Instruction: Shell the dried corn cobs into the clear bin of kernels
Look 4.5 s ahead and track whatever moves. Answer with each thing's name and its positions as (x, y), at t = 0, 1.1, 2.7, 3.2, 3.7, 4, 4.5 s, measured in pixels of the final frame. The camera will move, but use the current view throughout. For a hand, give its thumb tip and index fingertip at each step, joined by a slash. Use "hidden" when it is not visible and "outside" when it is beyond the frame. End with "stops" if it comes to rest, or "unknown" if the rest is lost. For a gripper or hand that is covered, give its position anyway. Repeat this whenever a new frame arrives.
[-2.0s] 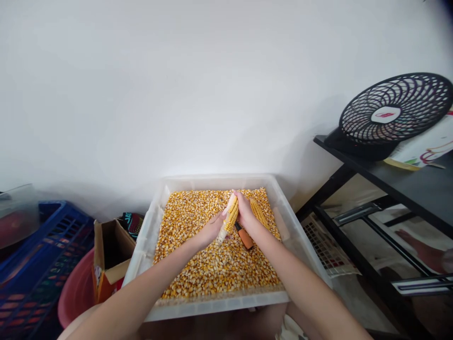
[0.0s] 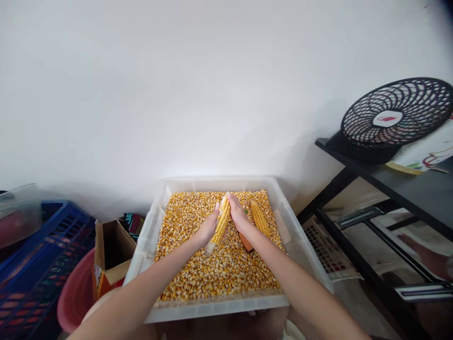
partly shelled corn cob: (221, 223) (215, 229) (216, 229) (211, 230) (204, 225) (203, 222) (206, 221)
right hand: (230, 195)/(226, 201) (225, 200)/(220, 204) (226, 199)/(220, 207) (220, 202)/(216, 205) (211, 208)/(205, 207) (197, 240)/(196, 221) (196, 238)/(197, 228)

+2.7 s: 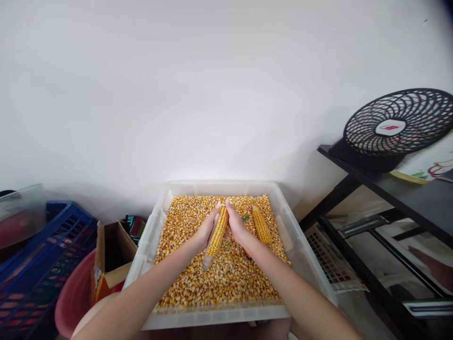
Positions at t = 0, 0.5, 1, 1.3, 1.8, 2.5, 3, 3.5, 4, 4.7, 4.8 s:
partly shelled corn cob: (217, 234) (213, 235) (205, 230) (205, 226) (207, 225) (208, 226) (205, 226) (209, 227) (211, 223) stops
left hand: (219, 208)/(229, 220) (212, 206)/(224, 217) (202, 197)/(214, 208) (196, 195)/(210, 203) unknown
right hand: (228, 203)/(221, 212) (222, 207)/(217, 210) (213, 212)/(207, 212) (199, 245)/(198, 225) (197, 242)/(198, 232) (203, 241)/(202, 228) (202, 241)/(203, 229) (204, 239)/(203, 231) (205, 233)/(207, 229) (210, 231)/(213, 237) (210, 230)/(212, 236)

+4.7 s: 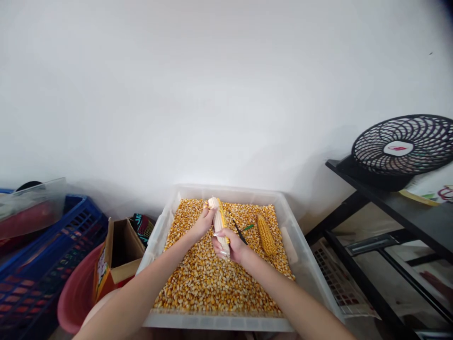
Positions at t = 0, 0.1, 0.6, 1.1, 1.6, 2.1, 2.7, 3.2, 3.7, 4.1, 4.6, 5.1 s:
partly shelled corn cob: (220, 226) (220, 225) (221, 224) (220, 225) (218, 229) (224, 235) (229, 237) (231, 234) (232, 237) (231, 239) (232, 239) (237, 232)
left hand: (217, 207)/(216, 204) (217, 206)/(217, 203) (217, 206)/(217, 203) (221, 211)/(218, 203) (222, 211)/(223, 213) (225, 212)/(237, 223) (233, 223)/(237, 220) (234, 221)/(239, 229) (234, 224)/(239, 231) (235, 225)/(241, 227) (235, 225)/(238, 225) (240, 227)/(241, 230)
right hand: (217, 235)/(220, 241) (217, 234)/(218, 239) (217, 233)/(220, 237) (216, 236)/(218, 232) (214, 236)/(213, 226) (232, 211)/(231, 210) (234, 214)/(235, 210) (237, 210)/(239, 209) (238, 213)/(239, 212) (238, 214)/(238, 212) (236, 213)/(237, 211) (245, 208)/(246, 210)

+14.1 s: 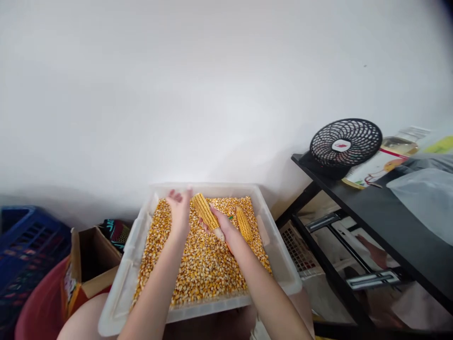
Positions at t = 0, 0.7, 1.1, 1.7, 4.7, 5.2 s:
partly shelled corn cob: (207, 214) (195, 218) (195, 219) (192, 217) (195, 226) (199, 230)
left hand: (188, 192)/(178, 190) (194, 204)/(187, 203) stops
right hand: (211, 206)/(201, 214) (202, 214)/(194, 223) (201, 214)/(193, 224) (199, 215)/(193, 219) (190, 228)/(189, 231) (193, 224)/(191, 222)

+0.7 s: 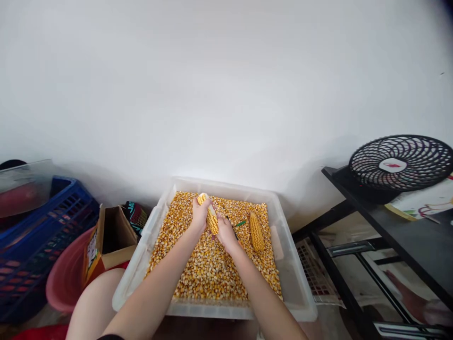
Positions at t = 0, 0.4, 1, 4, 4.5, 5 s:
partly shelled corn cob: (210, 214) (210, 216) (207, 213) (210, 222) (213, 227) (214, 230)
right hand: (217, 212)/(208, 219) (216, 212)/(207, 220) (214, 213)/(207, 215) (205, 224)/(203, 227) (209, 221)/(206, 218) (214, 217)/(210, 217)

